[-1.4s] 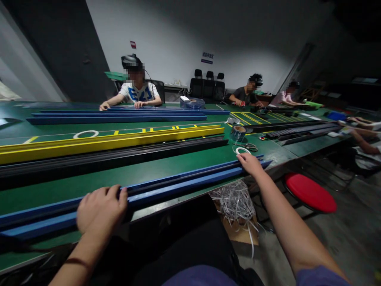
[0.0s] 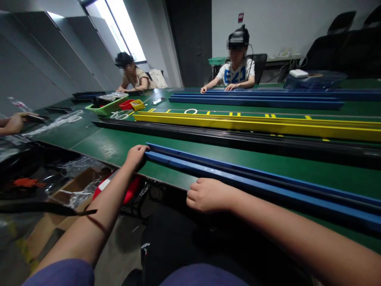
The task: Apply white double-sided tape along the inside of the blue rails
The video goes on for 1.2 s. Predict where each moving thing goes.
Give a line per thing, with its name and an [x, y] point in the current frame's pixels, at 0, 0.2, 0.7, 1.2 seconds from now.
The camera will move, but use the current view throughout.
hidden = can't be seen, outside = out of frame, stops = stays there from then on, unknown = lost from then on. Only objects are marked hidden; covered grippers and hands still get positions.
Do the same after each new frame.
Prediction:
long blue channel rail: [244, 180] [238, 180] [236, 182] [238, 184]

